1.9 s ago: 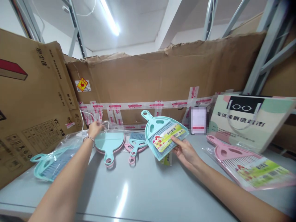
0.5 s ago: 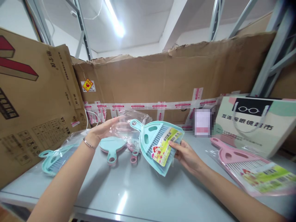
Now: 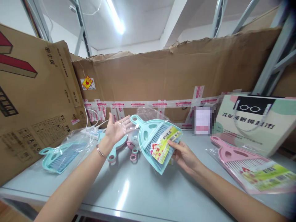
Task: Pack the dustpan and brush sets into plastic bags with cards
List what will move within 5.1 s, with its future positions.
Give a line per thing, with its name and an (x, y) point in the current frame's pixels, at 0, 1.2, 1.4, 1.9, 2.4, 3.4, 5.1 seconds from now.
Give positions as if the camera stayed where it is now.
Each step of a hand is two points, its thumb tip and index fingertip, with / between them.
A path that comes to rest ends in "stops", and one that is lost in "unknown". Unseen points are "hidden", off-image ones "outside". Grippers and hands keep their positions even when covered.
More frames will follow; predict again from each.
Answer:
teal dustpan and brush set with card: (157, 142) (155, 147) (154, 145) (150, 137) (150, 138) (156, 136) (151, 136)
clear plastic bag: (146, 122) (155, 140) (154, 140) (151, 137) (151, 140) (156, 138) (151, 136)
left hand: (112, 112)/(130, 116) (146, 144)/(147, 144) (147, 150)/(145, 145) (144, 144)/(142, 143) (142, 141)/(141, 141) (140, 146)/(138, 129) (139, 145)/(138, 136)
right hand: (166, 141)/(165, 138) (163, 145)/(162, 144) (166, 143)/(163, 142) (165, 145)/(165, 142) (164, 146)/(165, 144) (169, 139)/(170, 140) (165, 143)/(166, 138)

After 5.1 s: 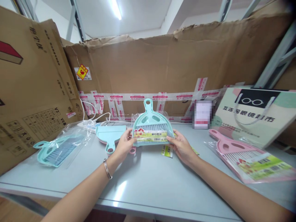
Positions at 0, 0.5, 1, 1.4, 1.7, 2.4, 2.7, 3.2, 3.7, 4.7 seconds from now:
teal dustpan and brush set with card: (152, 128) (217, 138) (253, 157) (249, 157) (241, 143) stops
clear plastic bag: (152, 128) (215, 137) (252, 157) (249, 157) (241, 143) stops
teal dustpan: (111, 134) (111, 134) (111, 134) (107, 132) (105, 132) (147, 130) (154, 135) (133, 109) (131, 113) (151, 136)
teal hand brush: (142, 133) (142, 133) (142, 133) (142, 133) (142, 133) (142, 133) (142, 133) (142, 133) (134, 139) (158, 133)
left hand: (139, 138)/(137, 129) (137, 128)/(138, 128) (116, 121)/(119, 120) (124, 136)/(124, 135) (118, 136)/(120, 137) (132, 135)/(135, 140) (132, 132)/(139, 129) (122, 109)/(122, 106) (117, 111)/(117, 108) (141, 128)/(144, 120)
right hand: (166, 135)/(167, 131) (234, 136)/(235, 136) (271, 155)/(281, 159) (268, 149)/(266, 144) (251, 138)/(249, 133) (178, 119)/(176, 115) (164, 128)/(161, 127) (164, 118)/(159, 119) (132, 137)/(134, 138) (156, 115)/(161, 116)

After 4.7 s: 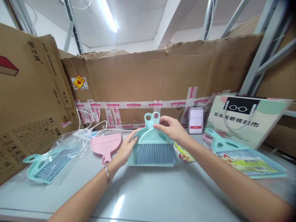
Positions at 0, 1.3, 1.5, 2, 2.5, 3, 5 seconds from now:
teal dustpan: (149, 146) (154, 154) (154, 154) (152, 160) (149, 152) (140, 140) (153, 137)
teal hand brush: (155, 145) (154, 151) (153, 152) (151, 158) (149, 150) (139, 138) (152, 135)
yellow-green product card: (184, 153) (184, 153) (184, 153) (184, 153) (184, 153) (185, 153) (155, 139)
left hand: (139, 137)/(142, 129) (146, 142)/(147, 135) (145, 142)/(146, 136) (143, 142)/(141, 147) (143, 140)/(144, 138) (132, 131)/(133, 131) (107, 125)/(106, 125)
right hand: (153, 125)/(157, 125) (151, 131)/(155, 131) (151, 132)/(155, 130) (146, 139)/(149, 144) (155, 125)/(153, 128) (173, 150)/(179, 143) (157, 139)/(158, 134)

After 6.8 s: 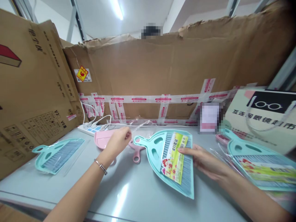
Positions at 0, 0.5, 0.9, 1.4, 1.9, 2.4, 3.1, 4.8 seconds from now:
teal dustpan: (170, 158) (161, 154) (162, 148) (160, 137) (156, 139) (154, 141) (156, 136) (156, 134)
teal hand brush: (168, 155) (161, 152) (160, 145) (158, 134) (156, 136) (154, 139) (156, 135) (155, 132)
yellow-green product card: (174, 157) (164, 154) (166, 151) (163, 138) (156, 143) (152, 136) (156, 132) (156, 132)
clear plastic bag: (141, 133) (148, 128) (150, 127) (152, 126) (154, 132) (153, 134) (156, 134) (155, 138)
left hand: (129, 135)/(131, 138) (153, 149)/(156, 149) (154, 151)/(159, 153) (153, 142)/(148, 133) (148, 142)/(146, 135) (145, 140)/(147, 141) (148, 153)/(150, 133) unknown
right hand: (176, 150)/(173, 146) (167, 149)/(165, 146) (168, 147)/(166, 142) (166, 139)/(166, 133) (167, 139)/(165, 136) (167, 143)/(165, 140) (169, 138)/(168, 137) (168, 140)/(169, 140)

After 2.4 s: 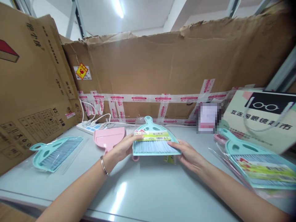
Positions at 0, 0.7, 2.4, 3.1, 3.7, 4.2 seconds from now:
teal dustpan: (154, 139) (156, 135) (155, 132) (151, 132) (147, 129) (147, 127)
teal hand brush: (154, 138) (156, 133) (155, 131) (151, 131) (146, 127) (146, 125)
yellow-green product card: (152, 135) (156, 130) (156, 131) (153, 134) (146, 129) (145, 126)
clear plastic bag: (153, 133) (156, 133) (155, 137) (151, 137) (148, 135) (147, 132)
left hand: (145, 138)/(146, 139) (148, 151)/(149, 131) unknown
right hand: (166, 142)/(164, 139) (169, 137)/(167, 135) (167, 139)/(168, 138) (157, 156)/(156, 161) (175, 148)/(173, 153) (173, 142)/(169, 141)

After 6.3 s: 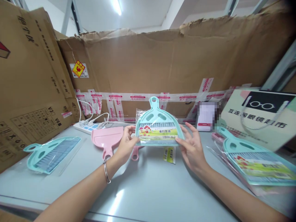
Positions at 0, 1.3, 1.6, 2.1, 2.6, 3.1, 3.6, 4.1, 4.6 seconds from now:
teal dustpan: (158, 126) hidden hidden (264, 157) stops
teal hand brush: (157, 123) hidden hidden (257, 153) stops
yellow-green product card: (158, 133) hidden hidden (277, 172) stops
clear plastic bag: (157, 126) hidden hidden (264, 157) stops
pink dustpan: (107, 138) (109, 134) (109, 134) (115, 116) (159, 164) (135, 128) (113, 113) (110, 113) (145, 146)
pink hand brush with white bristles: (136, 147) (136, 147) (136, 147) (136, 147) (136, 147) (136, 147) (136, 139) hidden (151, 152)
left hand: (141, 139)/(137, 128) (114, 137)/(117, 138) (117, 139)/(115, 144) (108, 127)/(112, 129) (138, 140)/(141, 144) (121, 121)/(122, 118) (100, 113)/(100, 109) (99, 113)/(97, 107) (139, 130)/(144, 130)

